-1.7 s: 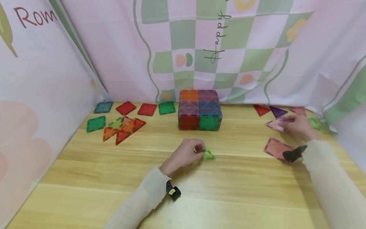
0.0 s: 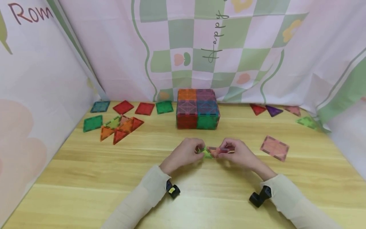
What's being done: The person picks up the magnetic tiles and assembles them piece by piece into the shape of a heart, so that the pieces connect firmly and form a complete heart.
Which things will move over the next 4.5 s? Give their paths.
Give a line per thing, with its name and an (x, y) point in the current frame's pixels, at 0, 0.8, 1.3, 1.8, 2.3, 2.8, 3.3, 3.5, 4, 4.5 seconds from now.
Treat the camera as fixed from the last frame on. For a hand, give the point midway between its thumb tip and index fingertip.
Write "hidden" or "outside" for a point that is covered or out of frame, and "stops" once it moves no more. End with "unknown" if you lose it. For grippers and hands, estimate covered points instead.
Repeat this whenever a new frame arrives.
lime green triangle tile: (207, 154) (207, 154) (208, 154) (208, 154) (208, 154) (207, 154) (205, 153) (200, 150) stops
pink triangle tile: (217, 152) (217, 152) (217, 152) (217, 152) (216, 152) (216, 153) (212, 150) (208, 148) stops
red triangle tile: (257, 109) (257, 109) (256, 107) (254, 112) (256, 122) (253, 139) (241, 145) (231, 147) (219, 151) (219, 150)
right hand: (226, 154) (253, 120) (265, 108) (260, 113) (260, 116) (257, 131) (248, 141) (241, 143) (230, 150) (232, 149)

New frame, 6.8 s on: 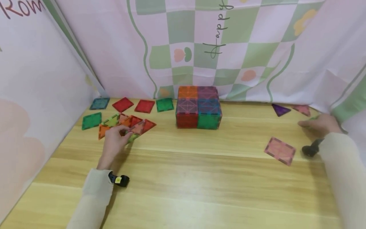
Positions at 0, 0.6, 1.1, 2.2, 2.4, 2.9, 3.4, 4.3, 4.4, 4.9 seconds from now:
lime green triangle tile: hidden (306, 125) (274, 130) (204, 156) (201, 157) (203, 157) (207, 157) stops
left hand: (140, 132) (140, 132) (140, 131) (173, 129) (191, 139) (210, 154) stops

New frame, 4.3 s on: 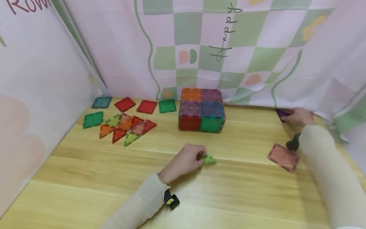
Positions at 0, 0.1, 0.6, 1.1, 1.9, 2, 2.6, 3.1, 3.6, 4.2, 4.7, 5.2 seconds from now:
lime green triangle tile: (209, 160) (209, 160) (210, 159) (209, 160) (203, 154) stops
purple triangle tile: (283, 114) (283, 114) (281, 121) (281, 120) (244, 139) (238, 143) (213, 155) stops
pink triangle tile: (309, 118) (309, 118) (309, 118) (309, 118) (309, 118) (309, 118) (309, 118) (309, 118) (309, 118) (309, 118) (305, 117) (296, 119)
left hand: (212, 160) (212, 160) (212, 160) (212, 160) (206, 154) (206, 153) (207, 154) (214, 153) stops
right hand: (293, 114) (292, 115) (289, 119) (287, 117) (250, 137) (244, 141) (220, 153) (219, 153) (236, 146) (303, 117) (307, 122) unknown

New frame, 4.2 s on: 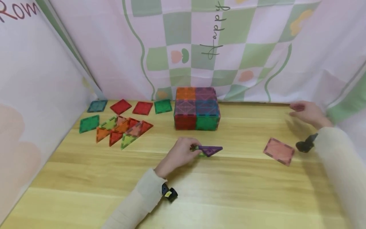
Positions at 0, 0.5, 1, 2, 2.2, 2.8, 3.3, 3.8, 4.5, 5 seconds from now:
pink triangle tile: (297, 107) (298, 111) (288, 113) (270, 117) (268, 117) (253, 125) (226, 153) (225, 155) (221, 155) (221, 155)

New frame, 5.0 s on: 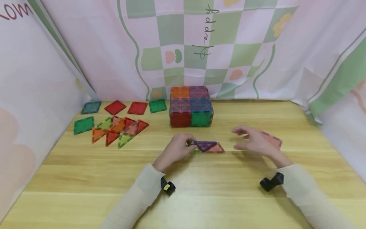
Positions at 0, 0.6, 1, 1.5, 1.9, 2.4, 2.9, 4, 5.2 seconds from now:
pink triangle tile: (132, 129) (132, 129) (132, 129) (132, 129) (132, 129) (132, 129) (132, 129) (137, 130) (206, 163)
red triangle tile: (142, 125) (142, 125) (142, 125) (142, 125) (142, 125) (142, 125) (142, 125) (148, 128) (215, 168)
lime green triangle tile: (196, 149) (196, 149) (196, 149) (196, 150) (196, 149) (195, 149) (193, 145) (189, 144) (189, 144)
pink square tile: (272, 141) (266, 143) (247, 147) (225, 153) (227, 153) (223, 157) (223, 152) stops
left hand: (205, 145) (205, 145) (205, 145) (205, 146) (205, 146) (205, 146) (197, 138) (148, 131) (214, 167)
right hand: (240, 140) (271, 143) (253, 148) (233, 154) (234, 154) (231, 159) (230, 152) (230, 153) (228, 154)

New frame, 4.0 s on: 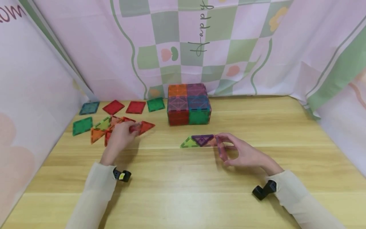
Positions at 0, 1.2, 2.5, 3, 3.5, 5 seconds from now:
pink triangle tile: (136, 129) (205, 160) (201, 163) stops
red triangle tile: (146, 127) (214, 164) stops
green square tile: (156, 104) (156, 104) (158, 103) (159, 105) (161, 107) (205, 148)
left hand: (147, 130) (213, 163) (166, 102) (167, 104) (169, 105) (215, 148)

